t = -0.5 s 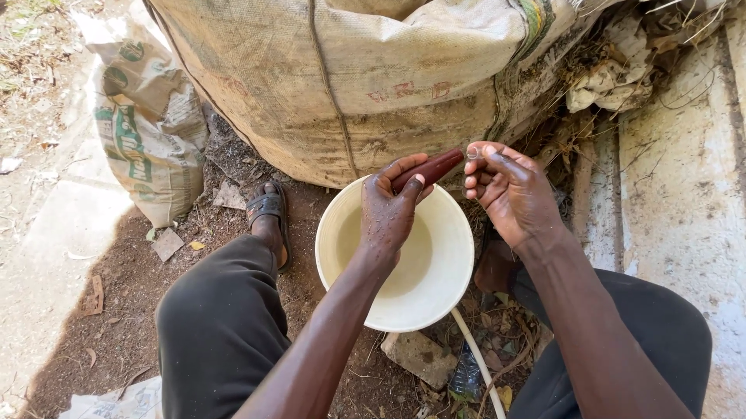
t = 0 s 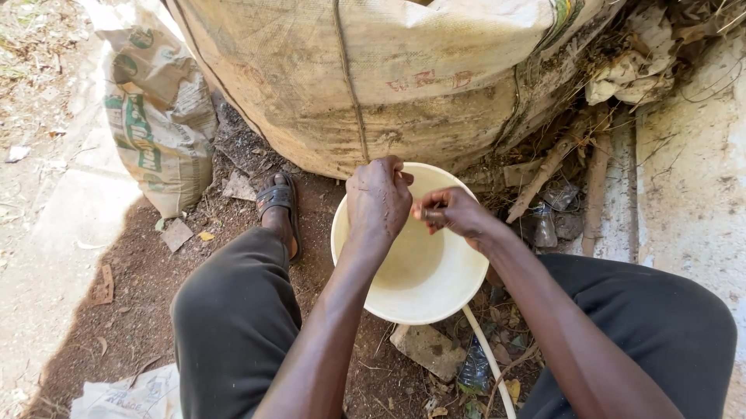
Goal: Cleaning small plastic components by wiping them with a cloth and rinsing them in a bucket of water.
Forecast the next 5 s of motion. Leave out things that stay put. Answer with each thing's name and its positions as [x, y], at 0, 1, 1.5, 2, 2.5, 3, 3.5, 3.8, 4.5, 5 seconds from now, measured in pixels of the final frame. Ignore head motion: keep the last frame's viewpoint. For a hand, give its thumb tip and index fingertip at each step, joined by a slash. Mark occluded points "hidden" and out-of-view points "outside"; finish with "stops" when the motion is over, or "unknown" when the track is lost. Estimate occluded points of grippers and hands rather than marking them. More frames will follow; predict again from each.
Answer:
dark red tapered tool: [402, 178] [408, 164] [407, 163] [413, 162] [401, 161] [381, 164] [405, 132] [412, 129] [430, 130] [418, 192]
bunch of clear plastic tubes: hidden hidden hidden hidden hidden [411, 221] [451, 197] [464, 185] [473, 178] [481, 173]
left hand: [401, 174]/[409, 171] [414, 164]/[409, 155] [413, 163]/[411, 155] [421, 164]/[417, 150] [412, 158]/[409, 152] [385, 155]/[395, 156] [409, 136]/[418, 128] [411, 138]/[415, 136] [431, 170]/[447, 150] [463, 180]/[447, 198]
right hand: [418, 213]/[419, 212] [393, 233]/[395, 238] [402, 252]/[400, 257] [390, 241]/[385, 247] [370, 237]/[363, 242] [413, 189]/[396, 196] [463, 155]/[437, 165] [482, 142]/[453, 151] [493, 137]/[463, 144] [503, 132]/[474, 141]

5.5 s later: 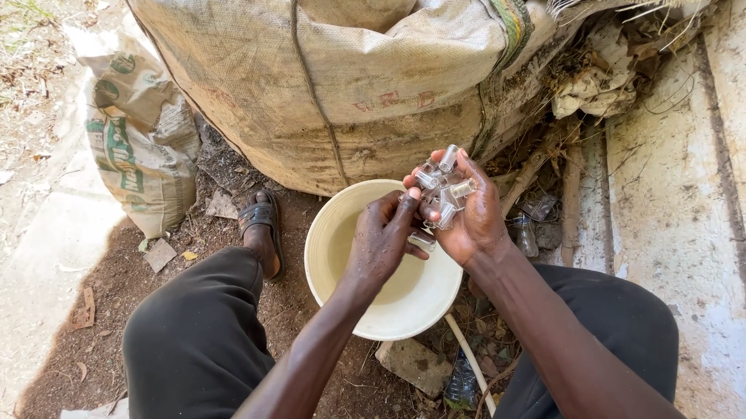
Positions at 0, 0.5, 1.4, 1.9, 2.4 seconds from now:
dark red tapered tool: [395, 213] [410, 218] [405, 189] [406, 184] [426, 252]
bunch of clear plastic tubes: [443, 189] [453, 181] [468, 175] [476, 166] [473, 162]
small clear plastic tube: [422, 240] [406, 245] [404, 220] [393, 222] hidden
left hand: [417, 186]/[428, 213] [408, 192]/[419, 218] [380, 189]/[400, 186] [385, 194]/[394, 179] [442, 201]/[440, 196]
right hand: [458, 152]/[434, 157] [472, 145]/[445, 148] [487, 136]/[459, 140] [500, 132]/[473, 131] [496, 132]/[472, 130]

